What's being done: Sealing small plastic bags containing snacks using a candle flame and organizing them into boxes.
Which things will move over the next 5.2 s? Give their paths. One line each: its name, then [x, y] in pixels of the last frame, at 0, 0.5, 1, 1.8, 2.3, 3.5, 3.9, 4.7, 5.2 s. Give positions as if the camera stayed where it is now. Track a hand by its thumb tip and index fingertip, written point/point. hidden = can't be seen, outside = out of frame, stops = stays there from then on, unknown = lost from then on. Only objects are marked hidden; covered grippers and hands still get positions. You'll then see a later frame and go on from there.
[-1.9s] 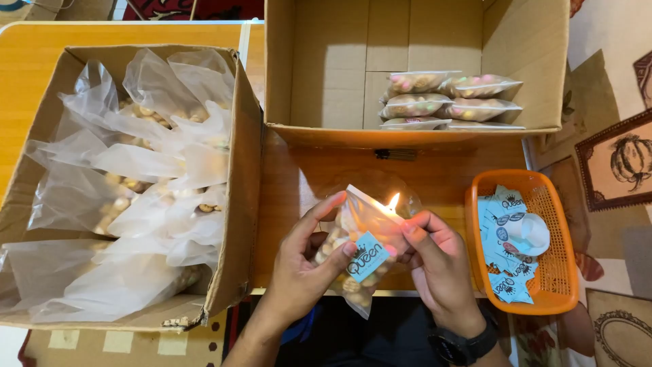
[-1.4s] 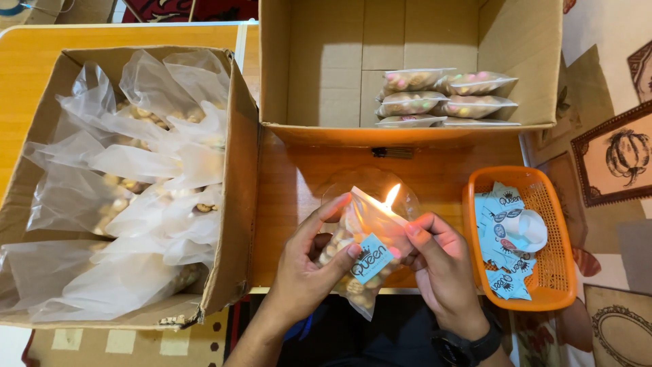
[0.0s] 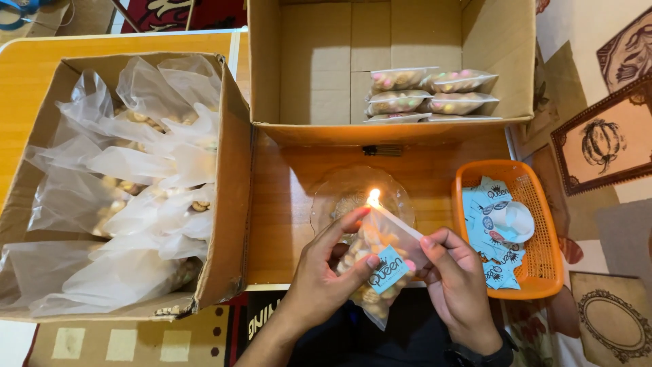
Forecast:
clear snack bag with blue Queen label: [380, 265] [373, 314] outside outside outside outside [328, 346] [353, 298] [371, 323]
left hand: [377, 258]/[369, 207] [374, 325]/[356, 244] outside/[343, 277] outside/[349, 291] outside/[350, 296] outside/[313, 279] [315, 356]/[306, 268] [340, 317]/[289, 239] [361, 325]/[366, 303]
right hand: [425, 239]/[427, 254] [393, 283]/[389, 283] [390, 343]/[390, 344] [366, 322]/[402, 334] [362, 321]/[393, 337] [354, 356]/[354, 362] [362, 330]/[368, 338] [396, 267]/[403, 274] [395, 300]/[386, 303]

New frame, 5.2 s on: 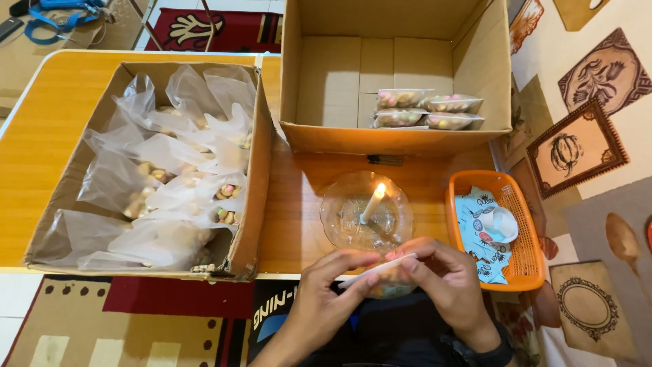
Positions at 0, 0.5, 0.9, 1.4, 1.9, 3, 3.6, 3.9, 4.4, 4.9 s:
clear snack bag with blue Queen label: [385, 277] [386, 278] [393, 254] [397, 230] [400, 217] [393, 216] [390, 223] [389, 230] [387, 247] [374, 281]
left hand: [377, 276]/[381, 261] [380, 271]/[385, 268] [381, 246]/[382, 252] [377, 220]/[381, 223] [368, 214]/[364, 231] [361, 219]/[355, 238] [357, 230]/[353, 248] [356, 236]/[352, 255] [355, 252]/[353, 261] [368, 271]/[369, 272]
right hand: [405, 258]/[397, 264] [395, 253]/[392, 264] [414, 218]/[401, 234] [411, 202]/[405, 212] [413, 180]/[404, 198] [397, 178]/[391, 194] [389, 185]/[387, 201] [389, 192]/[386, 208] [381, 209]/[385, 226] [379, 273]/[364, 255]

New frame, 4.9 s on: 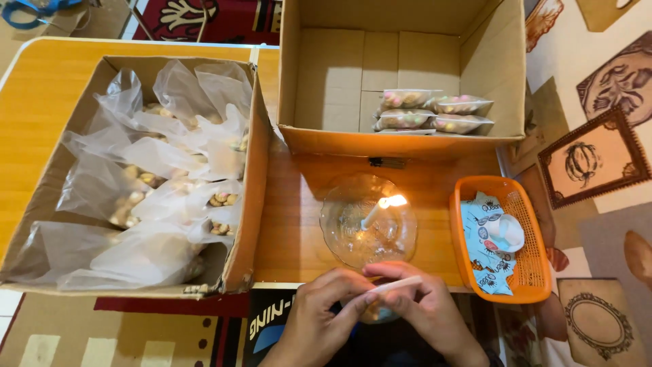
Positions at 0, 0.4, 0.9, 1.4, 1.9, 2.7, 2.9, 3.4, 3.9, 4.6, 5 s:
clear snack bag with blue Queen label: [380, 303] [383, 332] [375, 321] [381, 321] [383, 326] [377, 290] [376, 293] [365, 295] [355, 243] [360, 224] [364, 226]
left hand: [375, 294]/[375, 295] [375, 329]/[373, 329] [372, 318]/[369, 321] [366, 321]/[367, 325] [378, 322]/[375, 323] [354, 285]/[356, 288] [352, 284]/[357, 289] [349, 264]/[358, 265] [358, 250]/[337, 195] [363, 226]/[347, 178] [371, 227]/[356, 182]
right hand: [386, 295]/[369, 270] [426, 305]/[366, 289] [396, 302]/[375, 302] [408, 305]/[399, 298] [378, 318]/[377, 311] [413, 283]/[402, 279] [417, 284]/[410, 287] [396, 270]/[389, 275] [396, 226]/[394, 235] [401, 212]/[400, 222] [407, 213]/[404, 224]

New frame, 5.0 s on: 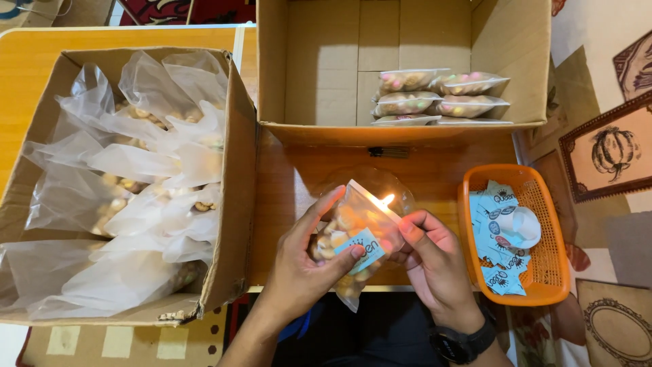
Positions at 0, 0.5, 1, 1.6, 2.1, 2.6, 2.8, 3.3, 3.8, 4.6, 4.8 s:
clear snack bag with blue Queen label: [357, 242] [365, 247] [373, 259] [386, 301] outside outside outside outside outside outside [340, 366]
left hand: [362, 248]/[345, 193] [372, 256]/[353, 196] [381, 267]/[365, 205] [390, 322]/[378, 234] outside/[363, 282] outside/[357, 295] outside/[353, 295] outside/[351, 299] outside/[355, 302] outside/[340, 294] outside/[338, 291]
right hand: [406, 224]/[403, 235] [413, 231]/[411, 242] [422, 241]/[417, 250] [438, 274]/[423, 282] [421, 349]/[403, 362] [388, 335]/[402, 360] [405, 334]/[402, 349] [376, 320]/[392, 334] [375, 324]/[391, 341] [358, 314]/[370, 323] [360, 317]/[363, 314]

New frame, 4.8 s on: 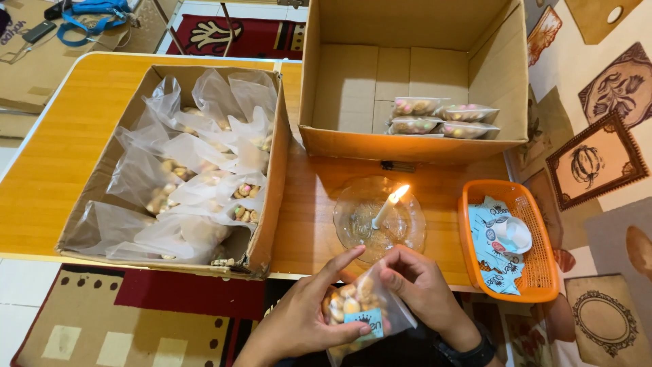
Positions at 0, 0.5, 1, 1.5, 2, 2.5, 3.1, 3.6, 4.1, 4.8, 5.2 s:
clear snack bag with blue Queen label: [363, 311] [364, 292] [375, 303] [385, 291] [386, 284] [398, 251] [411, 221] [411, 212] [407, 219] [402, 227] [400, 231]
left hand: [367, 330]/[364, 246] [374, 311]/[361, 249] [378, 293]/[371, 291] [376, 286]/[378, 288] [372, 273]/[377, 279] [381, 235]/[386, 242] [383, 215]/[384, 226] [385, 209]/[379, 228] [378, 218]/[374, 235] [374, 232]/[370, 249] [375, 236]/[370, 254]
right hand: [380, 273]/[381, 278] [386, 275]/[385, 277] [382, 298]/[381, 298] [397, 284]/[405, 286] [416, 263]/[419, 267] [426, 222]/[418, 229] [426, 193]/[419, 205] [423, 181]/[416, 194] [413, 190]/[408, 201] [404, 198]/[398, 209] [399, 198]/[398, 213]

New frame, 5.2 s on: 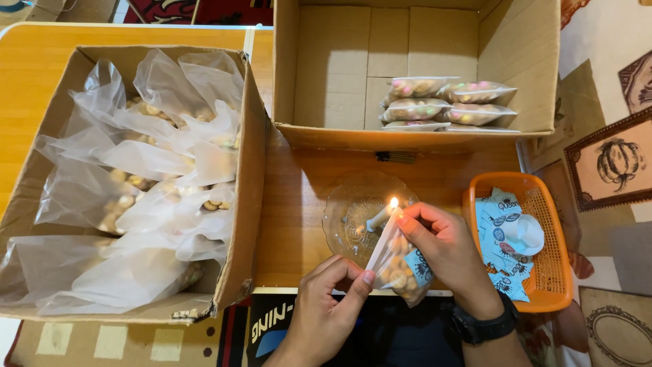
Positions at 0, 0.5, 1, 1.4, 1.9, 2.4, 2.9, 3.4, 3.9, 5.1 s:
clear snack bag with blue Queen label: [401, 261] [390, 276] [386, 313] [385, 355] [379, 351] [374, 340] [378, 352] [383, 335] [376, 294] [378, 249]
left hand: [371, 274]/[366, 292] [374, 279]/[376, 259] [370, 313]/[379, 311] [375, 358]/[379, 351] [376, 347]/[381, 341] [366, 339]/[368, 334] [380, 338]/[378, 339] [366, 312]/[372, 313] [383, 311]/[357, 243] [385, 255]/[364, 199]
right hand: [400, 217]/[398, 234] [396, 237]/[393, 252] [416, 297]/[412, 302] [399, 338]/[397, 335] [384, 342]/[383, 341] [406, 331]/[392, 326] [384, 339]/[385, 332] [404, 316]/[401, 318] [401, 261]/[400, 267] [419, 228]/[414, 243]

